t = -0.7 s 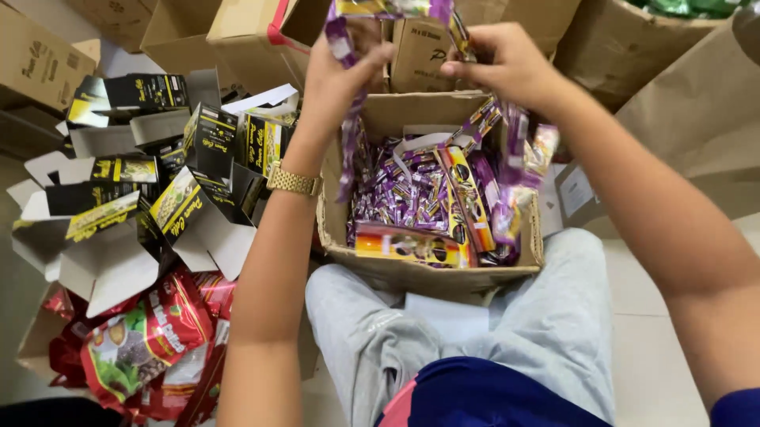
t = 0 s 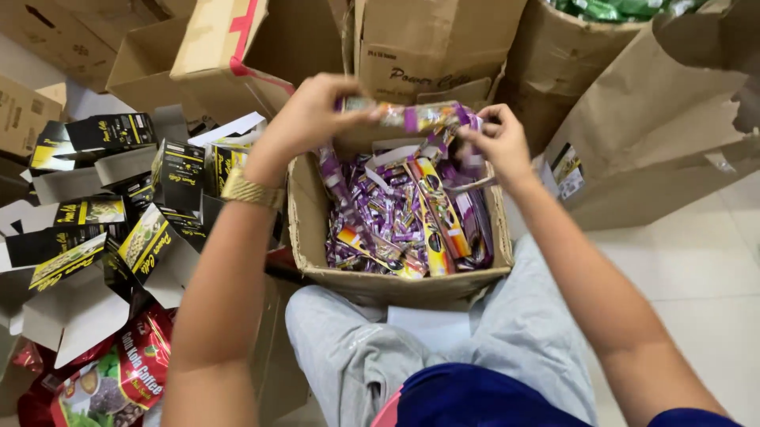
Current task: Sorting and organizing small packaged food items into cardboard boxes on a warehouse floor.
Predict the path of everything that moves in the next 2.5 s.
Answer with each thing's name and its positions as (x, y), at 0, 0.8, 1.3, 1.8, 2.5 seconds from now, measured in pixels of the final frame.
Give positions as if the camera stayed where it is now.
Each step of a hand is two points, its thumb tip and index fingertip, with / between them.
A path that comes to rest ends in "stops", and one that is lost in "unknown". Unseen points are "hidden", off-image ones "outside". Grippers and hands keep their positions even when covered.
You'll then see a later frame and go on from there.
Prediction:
long purple sachet strip: (416, 117) (396, 107) (376, 83) (364, 93) (483, 131)
left hand: (379, 107)/(358, 104) (246, 73)/(252, 80) (303, 40)/(289, 30) (309, 40)/(294, 44) (326, 157)/(328, 145)
right hand: (469, 125)/(485, 108) (542, 189)/(526, 187) (478, 160)/(473, 160) (382, 168)/(380, 108) (722, 98)/(673, 64)

